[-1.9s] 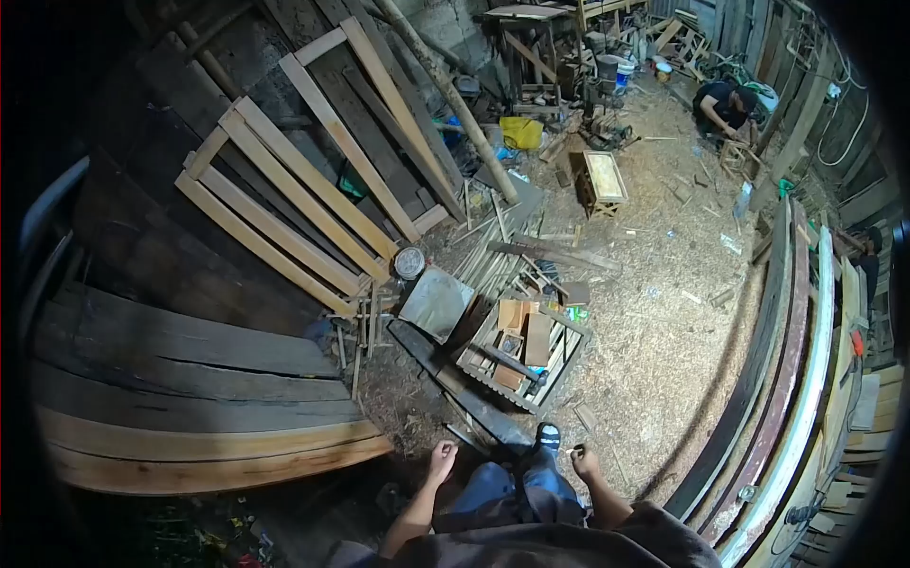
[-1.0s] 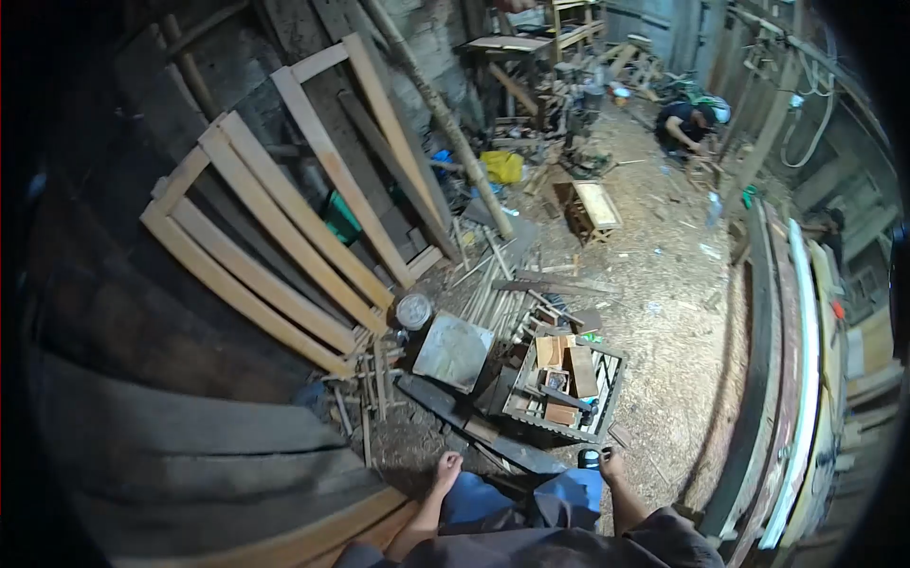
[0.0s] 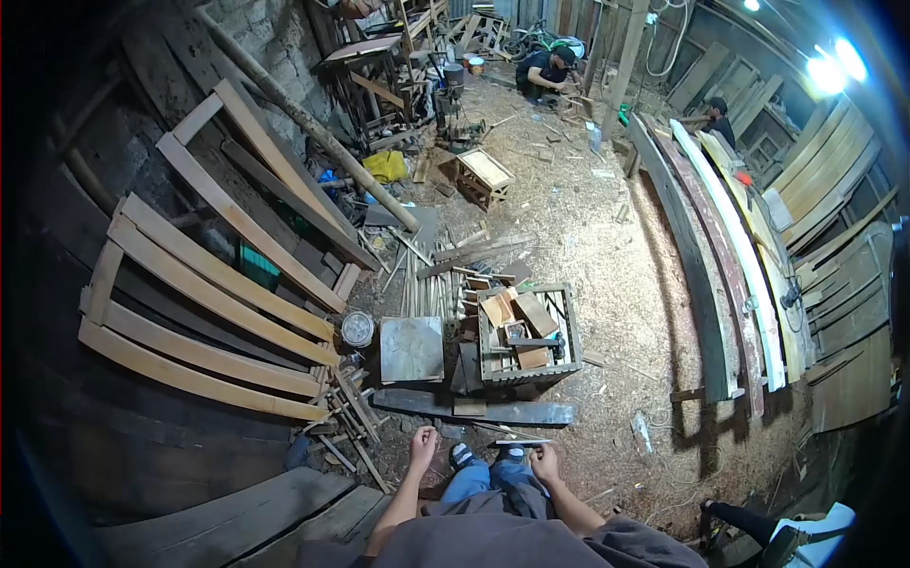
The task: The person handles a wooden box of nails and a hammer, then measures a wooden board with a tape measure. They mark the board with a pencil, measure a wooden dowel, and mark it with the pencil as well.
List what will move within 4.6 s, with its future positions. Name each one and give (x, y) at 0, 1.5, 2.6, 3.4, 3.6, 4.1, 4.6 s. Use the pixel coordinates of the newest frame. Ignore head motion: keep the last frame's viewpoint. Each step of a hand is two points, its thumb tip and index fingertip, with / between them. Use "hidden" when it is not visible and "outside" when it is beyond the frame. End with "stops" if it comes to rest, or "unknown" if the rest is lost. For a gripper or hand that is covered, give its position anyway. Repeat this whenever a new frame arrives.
short wooden dowel: (522, 443) (546, 330) (538, 365) (541, 385) (539, 368) (513, 315) (523, 336)
left hand: (435, 428)/(435, 427) (504, 259)/(506, 262) (508, 310)/(510, 313) (524, 318)/(526, 320) (535, 294)/(536, 297) (503, 262)/(504, 266) (511, 316)/(520, 315)
right hand: (530, 451)/(534, 446) (546, 322)/(552, 321) (538, 361)/(545, 358) (544, 386)/(552, 383) (540, 365)/(548, 366) (508, 304)/(518, 308) (517, 332)/(529, 333)

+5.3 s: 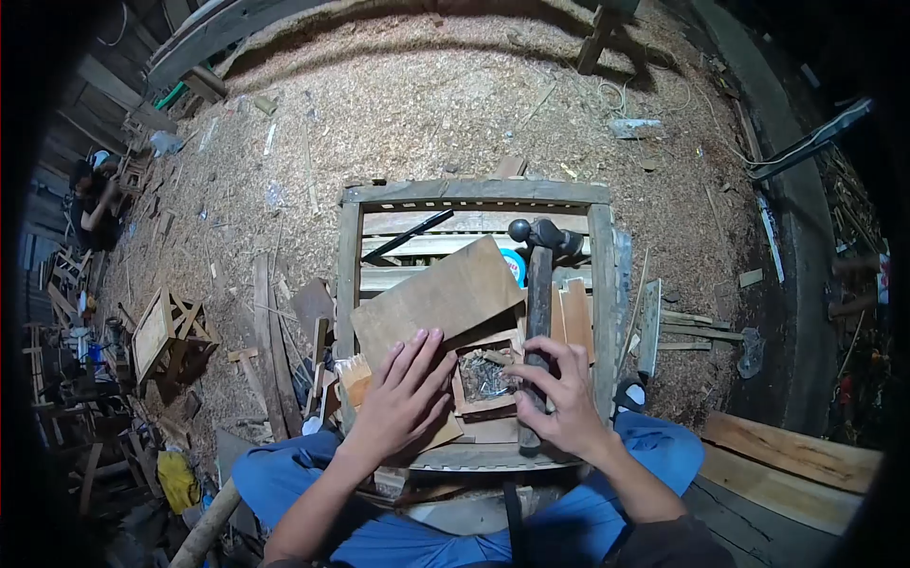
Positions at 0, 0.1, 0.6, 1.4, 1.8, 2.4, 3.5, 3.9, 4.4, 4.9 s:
rectangular brown wooden board: (438, 300) (438, 300) (438, 300) (438, 300) (434, 300) (437, 299) (447, 340) (458, 372) (462, 367) (538, 389)
ball-peen hammer: (539, 302) (539, 302) (539, 302) (554, 316) (552, 306) (555, 305) (551, 300) (551, 300) (557, 325) (566, 327)
short wooden dowel: (498, 358) (497, 358) (498, 359) (499, 385) (499, 385) (499, 385) (499, 385) hidden hidden hidden
left hand: (445, 398)/(450, 354) (446, 405)/(456, 363) (459, 410)/(469, 395) (477, 412)/(470, 380) (415, 378)/(391, 334) (405, 369)/(385, 332) (419, 417)/(394, 378) (425, 439)/(392, 400) (430, 430)/(412, 363) (484, 443)/(518, 413)
right hand: (519, 400)/(511, 370) (525, 403)/(516, 370) (526, 412)/(520, 376) (551, 417)/(550, 382) (529, 415)/(546, 369) (512, 395)/(539, 352) (521, 408)/(543, 365) (523, 406)/(547, 361) (557, 399)/(581, 352) (594, 410)/(634, 361)

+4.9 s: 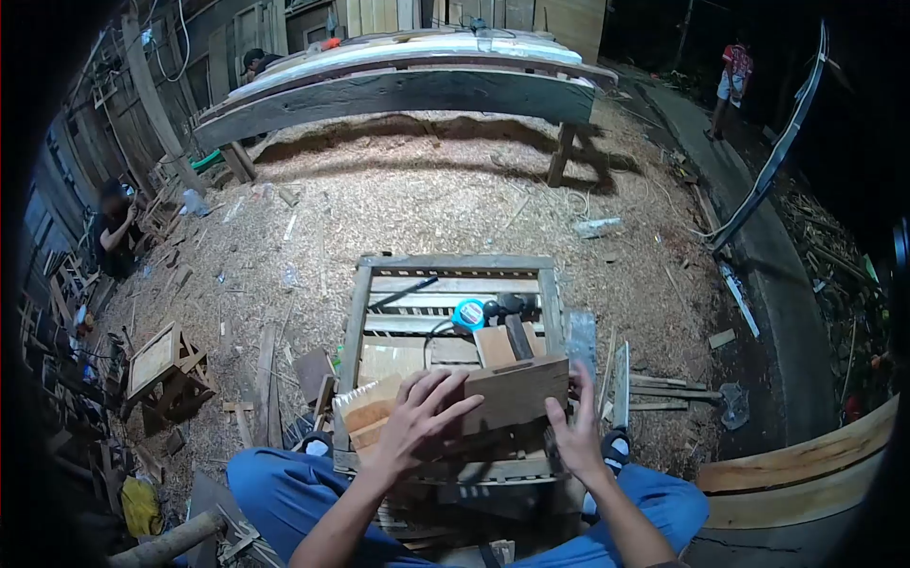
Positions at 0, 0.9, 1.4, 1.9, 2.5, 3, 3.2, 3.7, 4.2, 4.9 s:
rectangular brown wooden board: (500, 398) (503, 398) (494, 397) (497, 395) (522, 372) (512, 372) (496, 380) (447, 427) (439, 437) (452, 438)
small wooden box of nails: hidden hidden hidden hidden (467, 418) (423, 390) (390, 385) (393, 366) (414, 362) (410, 363)
ball-peen hammer: (516, 334) (516, 334) (516, 334) (516, 334) (516, 334) (516, 334) (516, 334) (516, 334) (516, 334) (518, 352)
short wooden dowel: hidden hidden hidden hidden (472, 404) (421, 373) (390, 368) (393, 352) (414, 347) (413, 349)
left hand: (455, 439)/(480, 396) (474, 429)/(476, 371) (457, 439)/(450, 359) (479, 435)/(442, 352) (466, 453)/(454, 375) (426, 420)/(396, 360) (401, 410)/(366, 359) (407, 390)/(367, 345) (427, 388)/(402, 342) (444, 477)/(448, 404)
right hand: (546, 402)/(575, 363) (521, 425)/(548, 369) (528, 428)/(544, 364) (520, 435)/(535, 373) (531, 419)/(568, 360) (522, 418)/(566, 353) (512, 421)/(541, 353) (484, 460)/(474, 395) (467, 470)/(458, 406) (533, 393)/(539, 357)

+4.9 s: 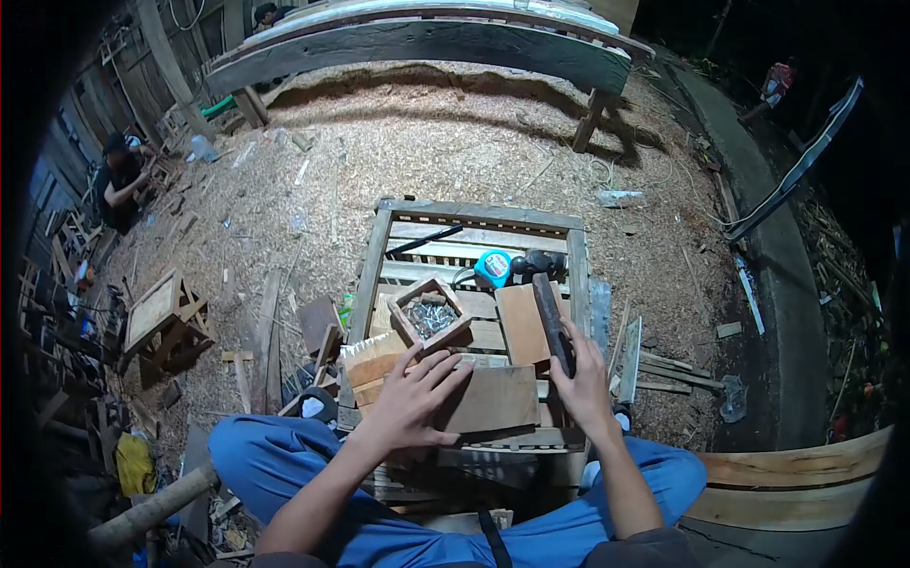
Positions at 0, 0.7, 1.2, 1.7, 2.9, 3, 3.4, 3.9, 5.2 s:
rectangular brown wooden board: (472, 400) (477, 399) (470, 405) (475, 402) (467, 381) (481, 389) (499, 400) stops
blue and pink tape measure: (493, 267) (493, 267) (484, 271) (531, 333) (569, 361) (569, 364) (582, 381) (527, 400) (493, 400)
left hand: (457, 442)/(469, 363) (468, 412)/(468, 359) (438, 364)/(434, 325) (436, 446)/(442, 362) (428, 426)/(414, 373) (442, 431)/(428, 381) (461, 435)/(468, 358) (449, 433)/(452, 355) (435, 434)/(437, 379)
right hand: (557, 359)/(567, 320) (518, 325)/(519, 296) (483, 287)/(485, 247) (516, 348)/(524, 312) (572, 395)/(567, 361) (569, 398)/(567, 369) (564, 390)/(598, 347) (518, 407)/(520, 375) (488, 415)/(489, 371)

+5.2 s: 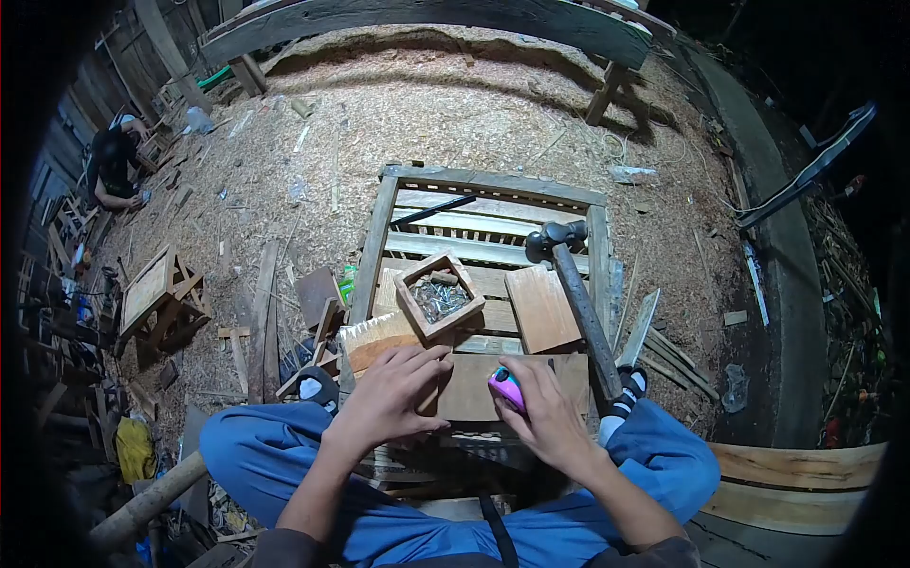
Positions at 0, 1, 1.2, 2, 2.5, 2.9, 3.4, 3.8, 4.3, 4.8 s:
blue and pink tape measure: (508, 389) (506, 387) (502, 386) (451, 365) (506, 396) (540, 412) (540, 413) (532, 409) stops
left hand: (445, 426)/(448, 366) (457, 422)/(454, 362) (447, 396)/(443, 353) (434, 387)/(427, 346) (438, 393)/(450, 352) (447, 384)/(453, 353) (448, 381)/(453, 356) (446, 381)/(452, 359) (448, 381)/(451, 360) (455, 392)/(457, 366)
right hand: (502, 406)/(506, 359) (500, 406)/(510, 366) (498, 403)/(504, 361) (452, 380)/(446, 335) (505, 415)/(498, 372) (530, 434)/(529, 393) (528, 435)/(528, 394) (523, 431)/(519, 390) stops

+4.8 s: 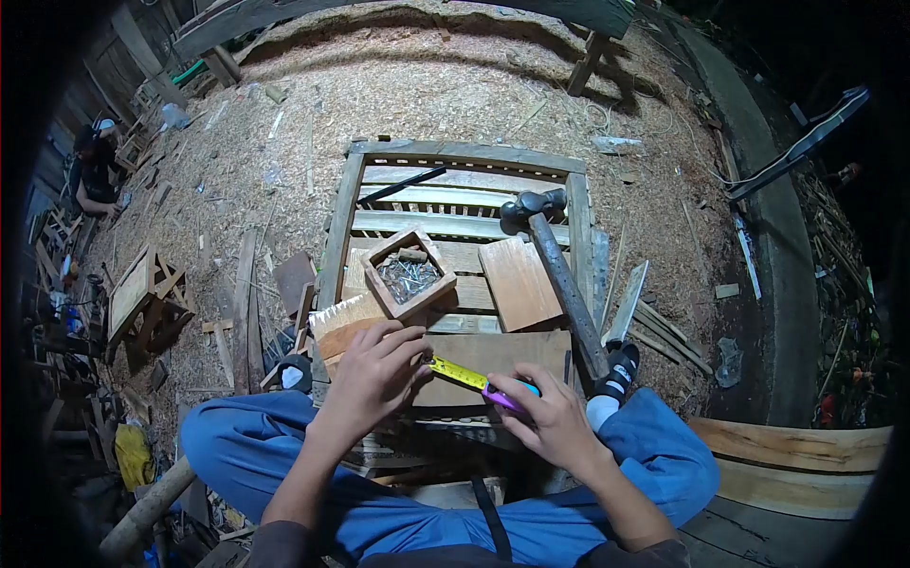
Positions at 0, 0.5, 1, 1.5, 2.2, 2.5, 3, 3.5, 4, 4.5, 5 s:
blue and pink tape measure: (509, 393) (510, 378) (500, 343) (484, 328) (491, 325) (487, 324) (482, 323) (503, 315) (469, 358) (472, 355) (495, 330)
left hand: (428, 376)/(427, 348) (424, 383)/(421, 360) (427, 400)/(412, 384) (428, 402)/(414, 390) (427, 402)/(413, 392) (426, 405)/(411, 393) (425, 405)/(410, 394) (430, 395)/(424, 361) (435, 398)/(436, 359) (441, 397)/(429, 375) (425, 400)/(414, 398)
right hand: (504, 419)/(494, 378) (509, 400)/(491, 367) (512, 376)/(477, 343) (493, 365)/(458, 329) (507, 352)/(467, 329) (500, 359)/(464, 327) (500, 350)/(463, 325) (516, 339)/(486, 312) (482, 379)/(438, 365) (490, 378)/(447, 360) (511, 363)/(473, 332)

